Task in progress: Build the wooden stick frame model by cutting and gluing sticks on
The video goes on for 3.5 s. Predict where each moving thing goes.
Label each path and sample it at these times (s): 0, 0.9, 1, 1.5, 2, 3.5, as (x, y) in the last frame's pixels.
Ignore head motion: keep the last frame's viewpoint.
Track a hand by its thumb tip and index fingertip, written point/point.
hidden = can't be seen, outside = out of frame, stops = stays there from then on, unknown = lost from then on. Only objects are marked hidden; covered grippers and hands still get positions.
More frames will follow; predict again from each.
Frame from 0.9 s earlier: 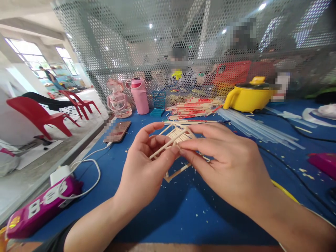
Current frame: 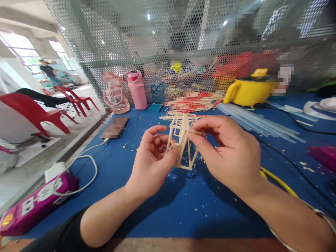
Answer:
wooden stick frame model: (183, 141) (182, 142) (182, 142) (185, 139) (177, 135) (174, 132)
short thin wooden stick: (196, 132) (194, 137) (194, 137) (200, 132) (215, 100) hidden
left hand: (181, 147)/(167, 130) (180, 145)/(165, 131) (180, 147)/(166, 131) (184, 152)/(180, 143) (180, 142)/(176, 136) (170, 131)/(168, 127)
right hand: (192, 134)/(195, 128) (191, 138)/(191, 133) (192, 139)/(191, 133) (196, 135)/(198, 127) (219, 109)/(220, 89) (227, 131)/(228, 127)

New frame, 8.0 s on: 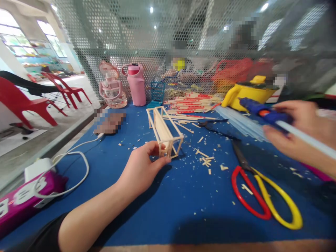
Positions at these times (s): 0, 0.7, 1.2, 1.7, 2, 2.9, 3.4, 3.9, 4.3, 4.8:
wooden stick frame model: (164, 131) (164, 132) (164, 131) (164, 131) (164, 131) (164, 131) (165, 131) (165, 131) (171, 129) (186, 118)
blue hot glue gun: (264, 113) (211, 126) (234, 135) stops
short thin wooden stick: hidden hidden hidden (179, 152) (172, 149) (173, 151) (174, 150) (183, 148) (197, 129) (220, 113)
left hand: (169, 158)/(167, 150) (168, 158)/(169, 154) (171, 157)/(169, 153) (169, 151)/(169, 154) (169, 151)/(171, 152) (170, 150)/(171, 152) (170, 151)/(171, 152) (169, 157)/(167, 147) (165, 151)/(164, 153) (176, 107)/(171, 108)
right hand: (261, 125)/(274, 108) (223, 132)/(213, 130) (208, 136)/(205, 139) (190, 155)/(186, 160) (181, 154)/(178, 159) (180, 157)/(179, 161) (180, 155)/(179, 159) (192, 153)/(189, 158) (208, 124)/(202, 124) (230, 111)/(221, 118)

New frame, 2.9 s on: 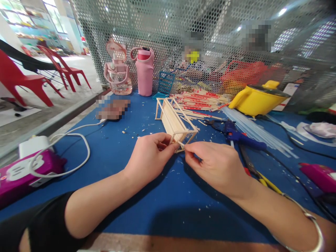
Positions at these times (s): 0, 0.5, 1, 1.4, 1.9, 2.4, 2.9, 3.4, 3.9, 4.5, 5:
wooden stick frame model: (175, 123) (176, 124) (175, 123) (183, 122) (204, 112) (205, 109) (203, 113) (197, 113) (192, 117) (205, 129) (210, 137)
short thin wooden stick: (182, 145) (184, 144) (194, 143) (213, 124) (241, 110) (239, 110) (238, 113) (231, 120) (224, 123) (241, 120) (229, 128)
left hand: (180, 144)/(180, 146) (180, 144)/(179, 146) (177, 150)/(174, 141) (174, 144)/(172, 146) (197, 98)/(188, 98) (192, 102)/(178, 93) (188, 109)/(175, 97) (190, 111)/(176, 99) (194, 120)/(176, 97) (208, 131)/(189, 113) (215, 140)/(193, 117)
right hand: (189, 152)/(187, 156) (190, 150)/(188, 154) (204, 149)/(201, 153) (227, 120)/(219, 120) (255, 108)/(240, 116) (249, 112)/(236, 118) (247, 113)/(234, 119) (240, 120)/(229, 124) (230, 128)/(221, 131) (244, 131)/(246, 125) (246, 139)/(241, 130)

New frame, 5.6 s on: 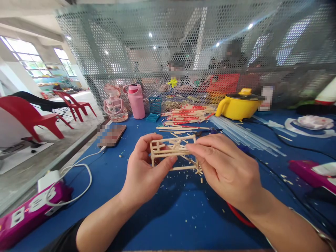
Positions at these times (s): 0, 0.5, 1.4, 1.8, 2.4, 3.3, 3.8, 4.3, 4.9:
wooden stick frame model: (174, 153) (168, 144) (155, 137) (170, 144) (178, 154) (180, 158) stops
left hand: (177, 155)/(161, 139) (167, 145)/(150, 135) (155, 138)/(140, 133) (168, 148)/(150, 141) (169, 153)/(162, 131) (175, 158)/(165, 130) (174, 159)/(165, 129) (176, 156)/(168, 135) (172, 154)/(165, 130)
right hand: (199, 151)/(188, 147) (215, 123)/(209, 135) (184, 138)/(184, 135) (189, 153)/(185, 122) (192, 150)/(186, 131) (186, 155)/(179, 141) (186, 156)/(178, 140) (186, 155)/(179, 139) (185, 156)/(179, 142)

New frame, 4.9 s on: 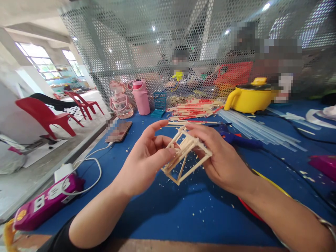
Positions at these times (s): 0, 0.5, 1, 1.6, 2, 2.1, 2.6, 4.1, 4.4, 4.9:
wooden stick frame model: (185, 152) (185, 152) (188, 151) (190, 148) (188, 144) (187, 144) (175, 134) (170, 144) stops
left hand: (178, 147)/(170, 123) (180, 149)/(171, 123) (179, 147)/(167, 118) (155, 125)/(154, 124) (180, 145)/(175, 131) (181, 145)/(172, 130) (167, 145)/(163, 120) (202, 223)/(196, 219) outside/(194, 244) (197, 249)/(196, 251)
right hand: (192, 150)/(186, 135) (193, 149)/(184, 135) (196, 147)/(189, 130) (202, 143)/(198, 125) (202, 142)/(198, 126) (199, 143)/(197, 126) (208, 132)/(211, 139) (204, 219)/(186, 213) (203, 240)/(187, 241) (198, 241)/(191, 240)

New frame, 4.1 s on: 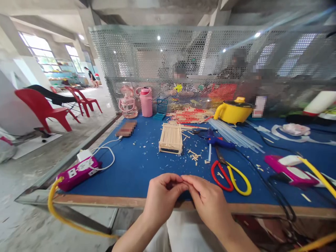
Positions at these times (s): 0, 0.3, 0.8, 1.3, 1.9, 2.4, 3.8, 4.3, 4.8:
wooden stick frame model: (171, 138) (171, 138) (171, 138) (171, 138) (171, 138) (171, 138) (175, 129) (210, 118) (214, 132)
left hand: (188, 185)/(185, 184) (192, 194)/(183, 193) (185, 182)/(184, 191) (180, 178)/(181, 182) (185, 190)/(182, 191) (191, 189)/(182, 193) (164, 146)/(166, 145) (180, 133)/(169, 123) (181, 130)/(169, 122)
right hand: (190, 181)/(180, 179) (188, 188)/(179, 188) (186, 187)/(182, 185) (181, 182)/(182, 178) (187, 186)/(180, 185) (187, 189)/(182, 190) (179, 133)/(179, 135) (195, 129)/(194, 124) (189, 134)/(196, 121)

